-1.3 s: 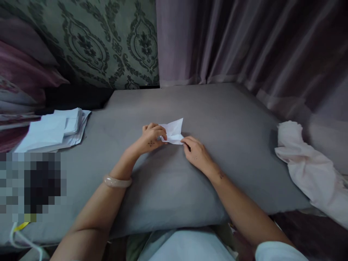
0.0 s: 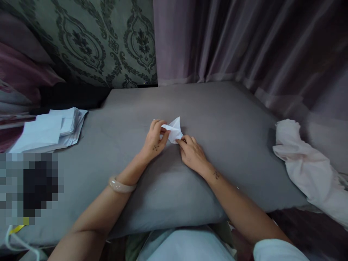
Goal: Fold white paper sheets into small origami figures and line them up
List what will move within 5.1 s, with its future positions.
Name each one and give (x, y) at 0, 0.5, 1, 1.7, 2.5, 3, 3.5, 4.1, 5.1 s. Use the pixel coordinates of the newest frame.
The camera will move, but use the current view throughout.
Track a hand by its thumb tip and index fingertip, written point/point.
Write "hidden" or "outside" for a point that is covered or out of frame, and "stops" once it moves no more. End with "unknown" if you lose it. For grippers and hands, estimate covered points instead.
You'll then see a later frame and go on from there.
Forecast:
left hand: (168, 132)/(168, 125) (170, 139)/(172, 139) (176, 144)/(174, 142) (176, 144)/(173, 144) (176, 143)/(175, 142) (176, 144)/(178, 140) (175, 145)/(178, 144) (177, 147)/(184, 144) (167, 147)/(174, 147)
right hand: (183, 147)/(175, 141) (183, 147)/(176, 144) (187, 143)/(188, 141) (190, 143)/(182, 141) (191, 143)/(187, 139) (190, 142)/(186, 142) (191, 144)/(188, 146) (195, 140)/(189, 139) (180, 142)/(184, 137)

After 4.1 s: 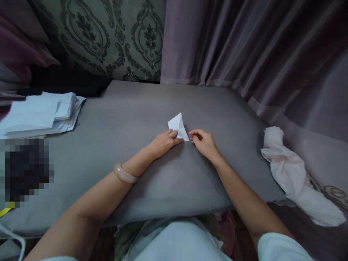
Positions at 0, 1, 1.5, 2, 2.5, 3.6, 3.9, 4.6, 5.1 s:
folded white origami paper: (178, 127) (177, 127) (178, 128) (176, 127) (183, 139) (176, 121) (176, 123) (173, 130) (168, 133)
left hand: (177, 142)/(183, 140) (168, 142)/(173, 142) (168, 141)/(173, 142) (164, 134)/(169, 132) (177, 142)/(178, 132) (166, 124)/(164, 120) (167, 126)/(166, 120) (170, 129)/(169, 129) (168, 129)/(165, 127)
right hand: (195, 137)/(189, 136) (179, 138)/(184, 134) (190, 141)/(193, 135) (178, 131)/(177, 132) (186, 126)/(185, 134) (188, 124)/(187, 119) (185, 126)/(183, 121) (182, 128)/(178, 128) (175, 133)/(175, 133)

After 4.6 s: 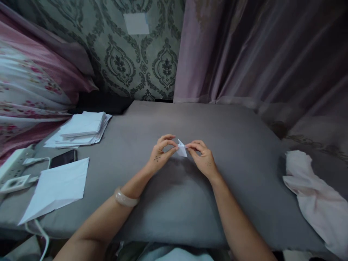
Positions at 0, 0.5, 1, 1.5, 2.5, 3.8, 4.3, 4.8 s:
folded white origami paper: (181, 149) (176, 152) (178, 157) (182, 154) (179, 155) (179, 157) (179, 155) (181, 157)
loose white paper sheet: (58, 187) (58, 187) (58, 187) (53, 188) (90, 121) (84, 120) (70, 123) (70, 123)
left hand: (178, 147)/(177, 147) (176, 148)/(174, 145) (139, 156)/(137, 151) (76, 200)/(77, 199) (103, 129)/(94, 124) (102, 119)/(92, 116) (113, 110)/(114, 111) (183, 151)/(183, 150)
right hand: (189, 147)/(186, 147) (183, 151)/(183, 151) (178, 151)/(180, 150) (183, 148)/(185, 146) stops

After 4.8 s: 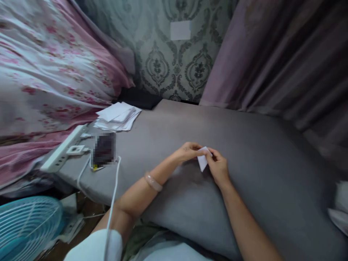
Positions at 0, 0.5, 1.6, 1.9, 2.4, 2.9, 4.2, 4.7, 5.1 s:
folded white origami paper: (203, 159) (204, 153) (206, 149) (203, 146) (203, 150) (209, 149) (206, 154) (207, 158) (205, 160)
left hand: (207, 153)/(206, 153) (204, 151)/(202, 152) (207, 151)/(204, 150) (205, 148)/(198, 148) (203, 146)/(201, 146) (207, 151)/(206, 147) (207, 150)/(205, 149) (209, 153)/(207, 153) (209, 152)/(204, 151)
right hand: (205, 151)/(204, 149) (207, 151)/(206, 149) (208, 151)/(206, 151) (210, 149)/(204, 153) (206, 155)/(203, 147) (210, 152)/(207, 151) (212, 153)/(211, 152) (212, 154)/(210, 153) (210, 153)/(213, 148)

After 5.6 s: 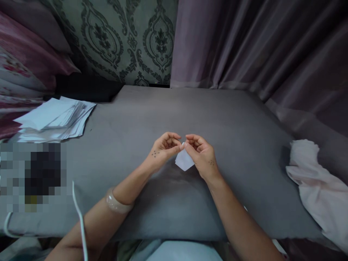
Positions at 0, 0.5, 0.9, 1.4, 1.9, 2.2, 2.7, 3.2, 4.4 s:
folded white origami paper: (184, 159) (185, 159) (189, 149) (182, 142) (178, 143) (178, 144) (178, 144) (178, 145) (178, 148)
left hand: (185, 147)/(180, 140) (188, 149)/(185, 151) (188, 151)/(184, 153) (175, 135)/(176, 143) (174, 142)/(174, 144) (174, 145)/(174, 143) (169, 147)/(175, 145) (172, 146)/(174, 147) (175, 148)/(174, 147)
right hand: (184, 144)/(186, 137) (187, 141)/(183, 144) (195, 134)/(189, 141) (186, 141)/(185, 144) (185, 142)/(182, 143) (184, 145)/(183, 142) (184, 148)/(183, 147) (188, 150)/(182, 147) (181, 148)/(183, 151)

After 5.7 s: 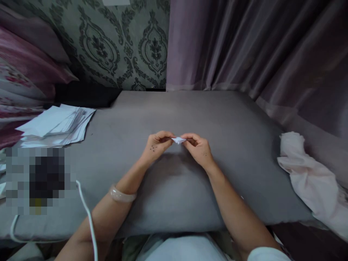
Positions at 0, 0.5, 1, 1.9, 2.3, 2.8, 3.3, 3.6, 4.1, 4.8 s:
left hand: (175, 140)/(175, 139) (171, 149)/(177, 145) (172, 149)/(174, 145) (172, 141)/(173, 144) (173, 141)/(172, 144) (164, 132)/(164, 131) (175, 147)/(180, 149) (174, 148)/(180, 149) (174, 145)/(177, 148) (176, 140)/(172, 140)
right hand: (183, 141)/(182, 139) (187, 150)/(179, 146) (185, 149)/(182, 146) (185, 143)/(184, 146) (184, 143)/(185, 146) (184, 144)/(184, 143) (189, 140)/(187, 137) (182, 143)/(181, 141) (185, 144)/(186, 142) (181, 140)/(185, 131)

